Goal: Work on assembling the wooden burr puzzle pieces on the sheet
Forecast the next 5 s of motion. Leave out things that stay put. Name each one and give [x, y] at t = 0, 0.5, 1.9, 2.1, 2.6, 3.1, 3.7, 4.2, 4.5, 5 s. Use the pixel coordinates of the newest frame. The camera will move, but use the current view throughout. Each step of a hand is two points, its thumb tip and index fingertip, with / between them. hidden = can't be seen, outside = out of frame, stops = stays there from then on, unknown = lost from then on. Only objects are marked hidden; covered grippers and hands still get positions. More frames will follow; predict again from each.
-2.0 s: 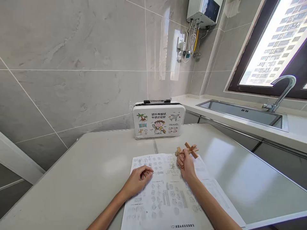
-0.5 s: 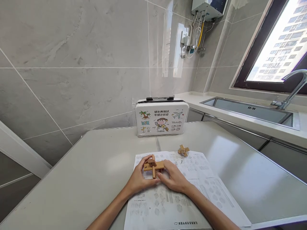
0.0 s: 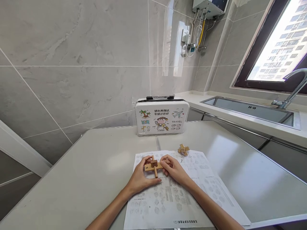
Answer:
flat notched wooden puzzle piece: [155, 171] [156, 172] [155, 172] [155, 172] [151, 166] [148, 164] [140, 159] [140, 160] [138, 157] [138, 157]
flat notched wooden puzzle piece: [154, 163] [154, 163] [155, 164] [155, 163] [156, 161] [157, 159] stops
left hand: [161, 181]/[153, 157] [161, 181]/[154, 159] [161, 182]/[155, 159] [161, 181]/[154, 158] [158, 177]/[152, 157] [154, 173]/[149, 155] [146, 164]/[140, 150] [145, 163]/[142, 153] [148, 166]/[148, 154] [152, 171]/[157, 159]

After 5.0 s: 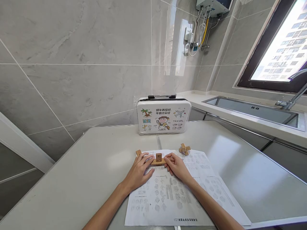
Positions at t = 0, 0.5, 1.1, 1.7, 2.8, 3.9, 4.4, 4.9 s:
flat slotted wooden puzzle piece: [159, 163] [159, 163] [158, 160] [156, 159] [167, 151] [161, 159] [160, 161] [159, 162]
flat notched wooden puzzle piece: [159, 157] [159, 157] [157, 162] [154, 168] [158, 172] [146, 166] [150, 168] [150, 164]
left hand: [153, 169]/[158, 158] [153, 170]/[158, 159] [152, 168]/[152, 157] [158, 165]/[160, 168] [161, 170]/[158, 177] [151, 163]/[152, 165] [153, 168]/[154, 164] [154, 165]/[151, 162]
right hand: [164, 157]/[165, 160] [164, 157]/[164, 161] [165, 157]/[164, 159] [163, 164]/[160, 159] [171, 155]/[167, 151] [164, 160]/[163, 158] [162, 163]/[162, 160] [161, 164]/[160, 162]

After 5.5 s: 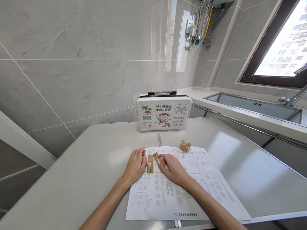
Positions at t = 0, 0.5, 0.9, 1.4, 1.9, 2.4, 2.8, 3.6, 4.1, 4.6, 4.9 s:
flat slotted wooden puzzle piece: [158, 159] [157, 160] [153, 165] [145, 154] [141, 153] [143, 150] stops
flat notched wooden puzzle piece: [150, 164] [150, 166] [148, 166] [141, 156] [138, 156] [138, 152] stops
small light wooden burr puzzle: [185, 146] [185, 146] [185, 146] [185, 146] [185, 146] [185, 146] [185, 146] [183, 145] [176, 143] [156, 159] [156, 163]
left hand: [145, 156]/[147, 149] [157, 178]/[158, 154] [157, 175]/[159, 156] [151, 159]/[145, 147] [136, 149]/[137, 144] [134, 150]/[133, 151] [138, 151]/[136, 152] [149, 170]/[150, 176] [149, 171]/[149, 176] [157, 166]/[153, 155] [158, 171]/[156, 157]
right hand: [161, 164]/[159, 160] [159, 167]/[158, 162] [159, 170]/[156, 164] [160, 168]/[157, 163] [160, 167]/[157, 163] [160, 166]/[157, 163] [162, 162]/[159, 160] [178, 147]/[185, 142] [174, 146]/[175, 143] [165, 159]/[162, 162] [163, 161]/[160, 160]

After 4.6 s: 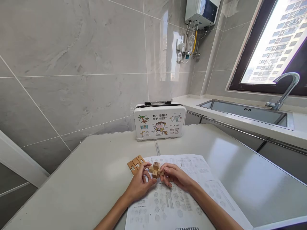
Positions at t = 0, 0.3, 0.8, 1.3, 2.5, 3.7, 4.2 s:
small light wooden burr puzzle: [155, 170] [155, 174] [156, 176] [154, 176] [150, 167] [153, 169] [152, 169]
left hand: [157, 178]/[152, 166] [158, 183]/[156, 167] [160, 187]/[156, 169] [160, 186]/[153, 173] [144, 164]/[152, 169] [157, 175]/[153, 164] [155, 174]/[150, 163]
right hand: [164, 169]/[161, 173] [163, 171]/[160, 170] [159, 181]/[158, 179] [158, 179]/[158, 175] [161, 179]/[159, 162] [160, 174]/[157, 165] [163, 165]/[164, 168]

